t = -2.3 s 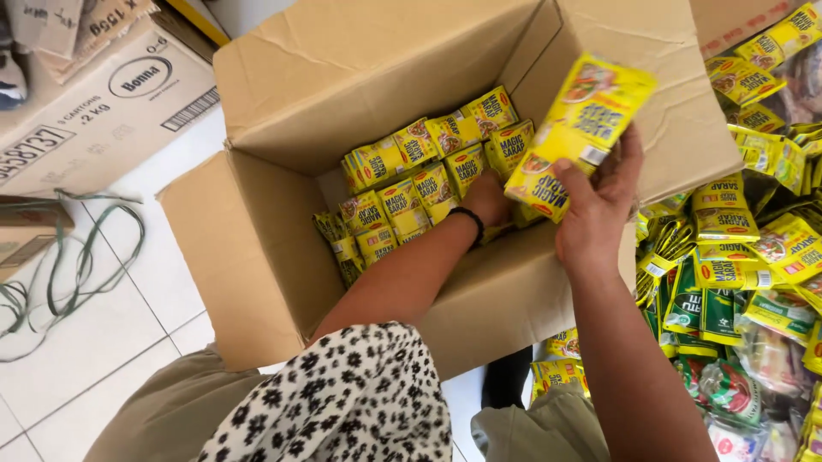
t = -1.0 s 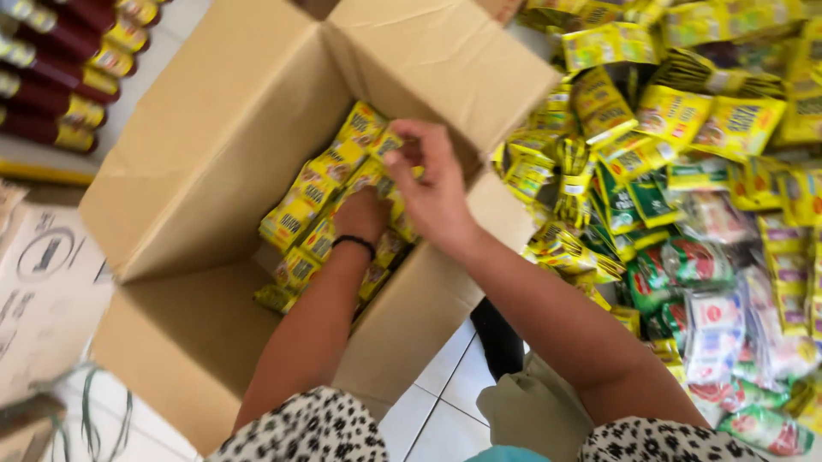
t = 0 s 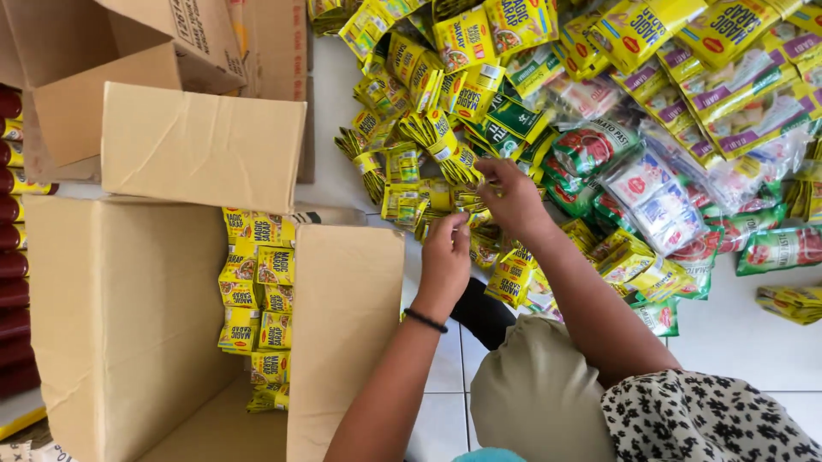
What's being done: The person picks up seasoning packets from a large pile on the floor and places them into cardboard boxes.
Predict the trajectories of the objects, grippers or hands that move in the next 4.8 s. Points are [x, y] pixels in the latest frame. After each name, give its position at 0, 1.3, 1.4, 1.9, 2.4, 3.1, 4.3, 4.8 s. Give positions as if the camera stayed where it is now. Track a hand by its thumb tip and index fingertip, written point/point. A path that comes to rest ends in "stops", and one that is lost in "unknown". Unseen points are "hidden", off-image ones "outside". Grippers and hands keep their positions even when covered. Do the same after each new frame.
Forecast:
yellow Magic Sarap packet bundle: [473, 205] [446, 196] [445, 193] [448, 179] [422, 149] [431, 195] [358, 231] [295, 299]
yellow Magic Sarap packet bundle: [443, 145] [443, 145] [443, 145] [443, 145] hidden hidden [438, 159] [381, 251]
left hand: [465, 225]/[464, 216] [462, 216]/[447, 200] [462, 215]/[445, 197] [452, 189]/[424, 169] [457, 188]/[434, 148] [421, 150]/[397, 124] [346, 200]/[358, 181] [287, 273]/[322, 197]
right hand: [480, 186]/[481, 167] [471, 217]/[455, 186] [473, 216]/[454, 188] [488, 206]/[445, 163] [464, 216]/[456, 158] [487, 193]/[469, 180] [440, 204]/[461, 182] [412, 289]/[406, 200]

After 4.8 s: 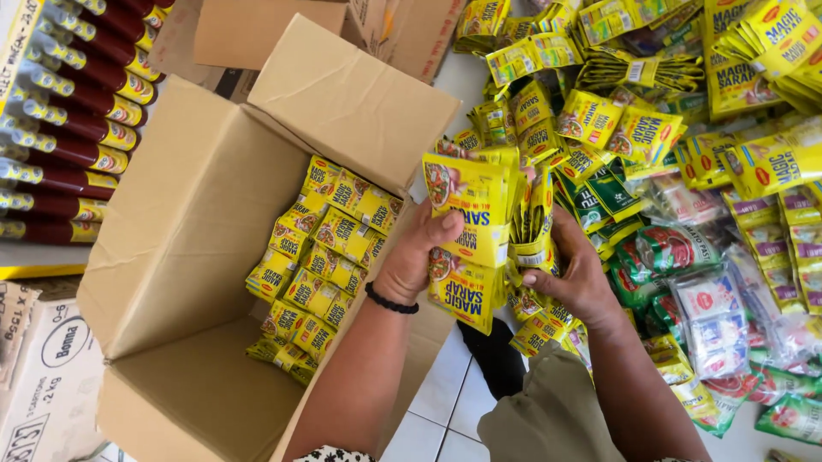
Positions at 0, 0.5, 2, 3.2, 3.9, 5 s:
yellow Magic Sarap packet bundle: [469, 237] [304, 250] [176, 375] [176, 375] [199, 348] hidden
yellow Magic Sarap packet bundle: [533, 228] [426, 225] [288, 301] [316, 299] stops
left hand: [454, 218]/[484, 169] [311, 214]/[358, 154] [292, 290]/[313, 290] [323, 298]/[333, 305] [328, 309]/[304, 313] [308, 298]/[312, 299]
right hand: [522, 280]/[534, 201] [469, 247]/[457, 182] [306, 299]/[292, 267] [301, 285]/[293, 258] [304, 284]/[288, 256] [296, 273]/[281, 256]

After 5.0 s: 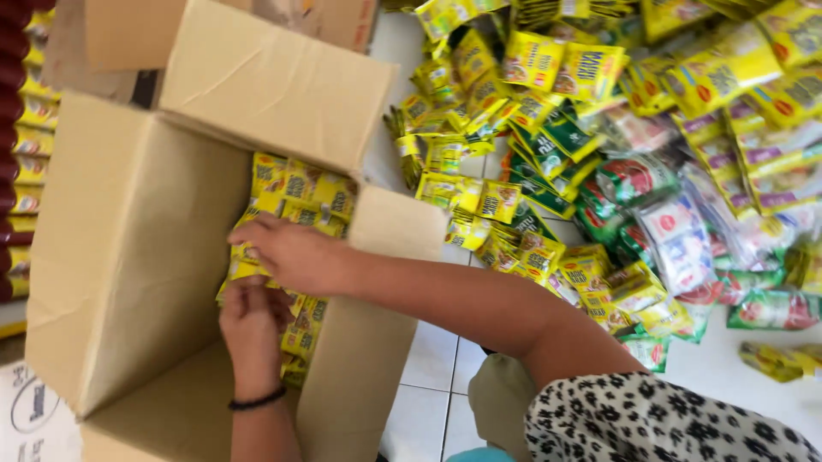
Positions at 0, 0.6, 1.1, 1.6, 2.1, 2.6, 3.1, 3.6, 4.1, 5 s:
yellow Magic Sarap packet bundle: [636, 290] [636, 290] [636, 290] [636, 290] [649, 204] [620, 225] [653, 255] [470, 461] outside [256, 358]
yellow Magic Sarap packet bundle: [665, 317] [665, 317] [665, 317] [665, 317] [665, 317] [611, 226] [654, 276] [594, 407] outside [299, 357]
left hand: [275, 281]/[280, 282] [363, 237]/[341, 223] [662, 251]/[665, 247] [625, 262]/[608, 267] [669, 220]/[635, 214] [626, 226]/[616, 217] [650, 209]/[620, 194] [420, 421]/[456, 361] outside [224, 373]/[199, 380]
right hand: [254, 254]/[233, 239] [347, 205]/[324, 192] [667, 231]/[677, 217] [646, 254]/[678, 230] [632, 265]/[652, 248] [597, 241]/[624, 214] [669, 274]/[654, 255] [628, 378]/[586, 343] outside/[215, 428] [276, 335]/[273, 323]

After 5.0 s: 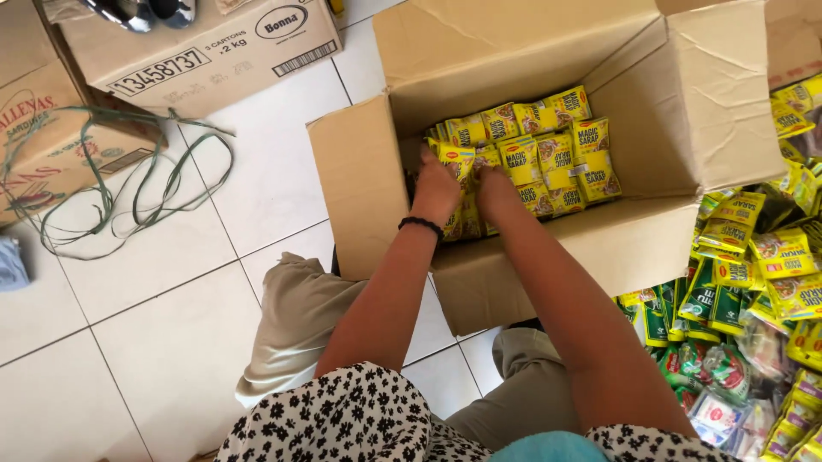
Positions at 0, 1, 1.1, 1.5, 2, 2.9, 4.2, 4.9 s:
yellow Magic Sarap packet bundle: [455, 180] [458, 181] [468, 184] [457, 209] stops
yellow Magic Sarap packet bundle: [473, 216] [455, 229] [454, 231] [446, 237] [409, 186] [409, 208] stops
yellow Magic Sarap packet bundle: hidden hidden hidden hidden hidden [772, 428] [819, 395] outside
left hand: [454, 164]/[424, 143] [451, 191]/[442, 179] [455, 183]/[454, 157] [477, 209]/[472, 182] [467, 215]/[462, 179] [742, 377]/[748, 371] [779, 399]/[762, 378] outside
right hand: [477, 183]/[483, 173] [458, 235]/[452, 220] [455, 233]/[458, 223] [567, 199]/[558, 178] [585, 199]/[588, 201] [756, 349]/[763, 345] [768, 413]/[769, 397] [638, 355]/[662, 341]

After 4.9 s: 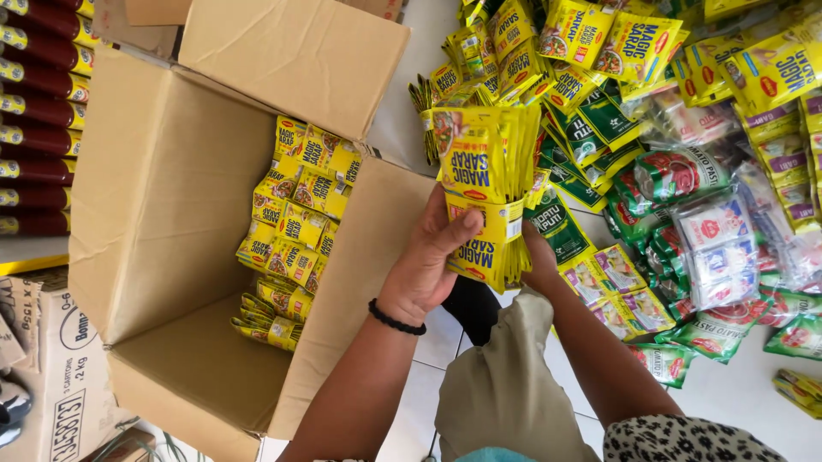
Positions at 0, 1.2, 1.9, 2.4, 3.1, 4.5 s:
yellow Magic Sarap packet bundle: [485, 195] [143, 241] [248, 184] stops
yellow Magic Sarap packet bundle: hidden [117, 230] [152, 210] [173, 229] [213, 289] [230, 273]
left hand: [480, 225]/[474, 167] [137, 277]/[149, 242] [239, 209]/[212, 218] [183, 237]/[203, 214] [221, 285]/[224, 281] [362, 331]/[371, 330]
right hand: [497, 252]/[509, 214] [168, 235]/[153, 167] [180, 223]/[184, 162] [174, 237]/[174, 191] [187, 286]/[189, 239] [262, 257]/[242, 254]

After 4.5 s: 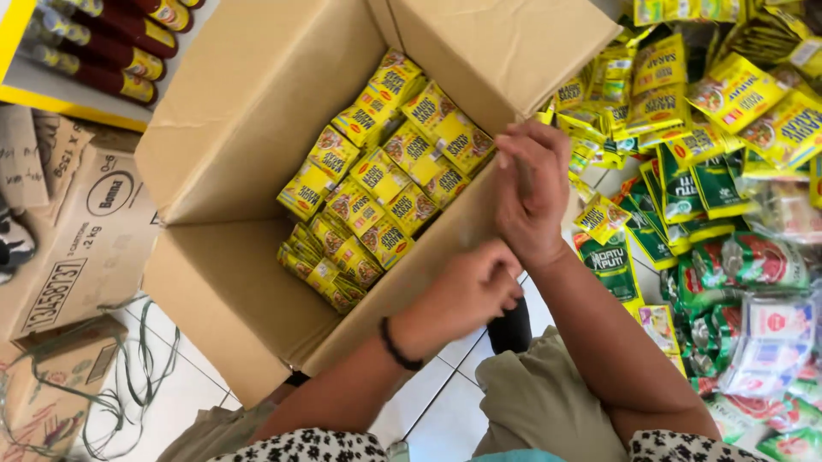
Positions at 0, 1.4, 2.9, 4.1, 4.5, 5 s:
yellow Magic Sarap packet bundle: hidden [575, 287] [693, 273] [662, 300] [632, 317] [631, 321]
yellow Magic Sarap packet bundle: [591, 212] [591, 212] hidden hidden [602, 233] [679, 290]
left hand: [513, 270]/[515, 274] [576, 280]/[580, 233] [688, 338]/[697, 278] [668, 285]/[653, 280] [642, 301]/[616, 301] [631, 310]/[615, 302]
right hand: [502, 155]/[503, 141] [585, 306]/[566, 277] [721, 304]/[665, 263] [682, 270]/[662, 261] [610, 245]/[624, 237] [662, 309]/[658, 295]

